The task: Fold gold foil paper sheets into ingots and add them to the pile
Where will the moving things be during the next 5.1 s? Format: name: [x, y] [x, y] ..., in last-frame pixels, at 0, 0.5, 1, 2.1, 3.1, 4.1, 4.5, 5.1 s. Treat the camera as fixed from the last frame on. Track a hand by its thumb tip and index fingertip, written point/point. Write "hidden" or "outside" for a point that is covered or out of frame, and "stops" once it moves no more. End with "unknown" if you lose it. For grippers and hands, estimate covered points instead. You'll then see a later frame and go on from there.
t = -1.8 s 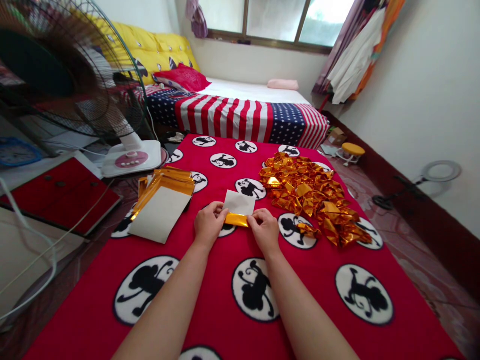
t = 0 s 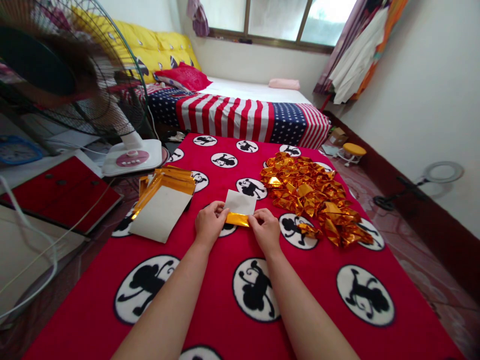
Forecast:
left hand: [227, 210]/[225, 207] [227, 210]/[226, 207] [227, 210]/[225, 207] [227, 210]/[225, 207] [227, 210]/[225, 206] [223, 204]/[219, 200] [227, 202]/[219, 195] [226, 210]/[222, 202]
right hand: [252, 215]/[251, 223] [252, 215]/[252, 223] [252, 215]/[252, 223] [252, 215]/[251, 223] [252, 215]/[251, 223] [252, 212]/[253, 211] [251, 208]/[257, 202] [250, 215]/[248, 216]

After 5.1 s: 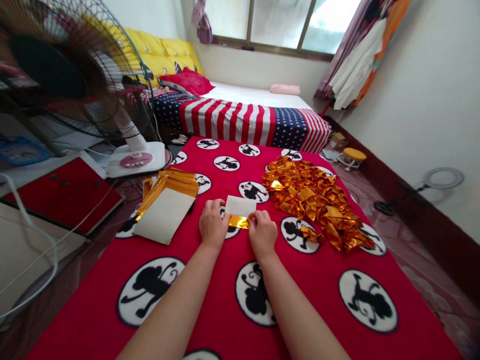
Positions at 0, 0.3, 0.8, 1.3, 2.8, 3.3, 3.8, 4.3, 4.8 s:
gold foil paper sheet with white backing: [240, 212] [240, 212] [240, 214] [241, 212] [245, 212] [244, 215] [243, 227] [241, 229] [241, 231]
left hand: [228, 212]/[225, 205] [230, 214]/[229, 215] [230, 219]/[230, 215] [233, 221]/[230, 215] [228, 215]/[228, 209] [231, 215]/[231, 212] [234, 218]/[231, 215] [237, 226]/[237, 215] [236, 221]/[238, 219]
right hand: [252, 218]/[250, 219] [246, 219]/[249, 220] [252, 224]/[248, 220] [247, 223]/[249, 220] [262, 217]/[262, 209] [263, 216]/[265, 208] [261, 219]/[265, 207] [251, 225]/[252, 220] [252, 224]/[250, 223]

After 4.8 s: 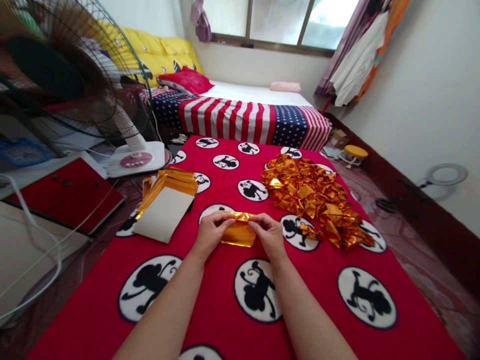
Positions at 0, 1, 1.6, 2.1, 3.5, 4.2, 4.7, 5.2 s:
right hand: [250, 222]/[249, 221] [249, 222]/[247, 221] [252, 221]/[254, 221] [253, 221]/[256, 213] [252, 220]/[256, 218] stops

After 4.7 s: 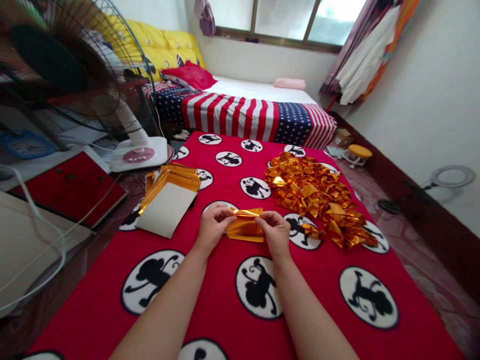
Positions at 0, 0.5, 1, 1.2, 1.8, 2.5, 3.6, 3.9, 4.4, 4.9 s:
gold foil paper sheet with white backing: [245, 225] [244, 227] [243, 227] [243, 227] [242, 236] [244, 238] [245, 245] [245, 246] [249, 238] [245, 238]
left hand: [237, 216]/[235, 215] [236, 216]/[236, 217] [239, 217]/[236, 216] [240, 219]/[239, 218] [242, 222]/[241, 223] [239, 219]/[238, 220] [239, 228]/[240, 232] [238, 227]/[240, 230] [232, 215]/[232, 214] [245, 221]/[242, 223]
right hand: [255, 217]/[260, 217] [257, 217]/[260, 218] [255, 219]/[257, 221] [254, 221]/[256, 222] [254, 224]/[257, 225] [252, 225]/[253, 229] [248, 230]/[250, 234] [248, 230]/[250, 235] [256, 225]/[257, 230] [251, 224]/[252, 225]

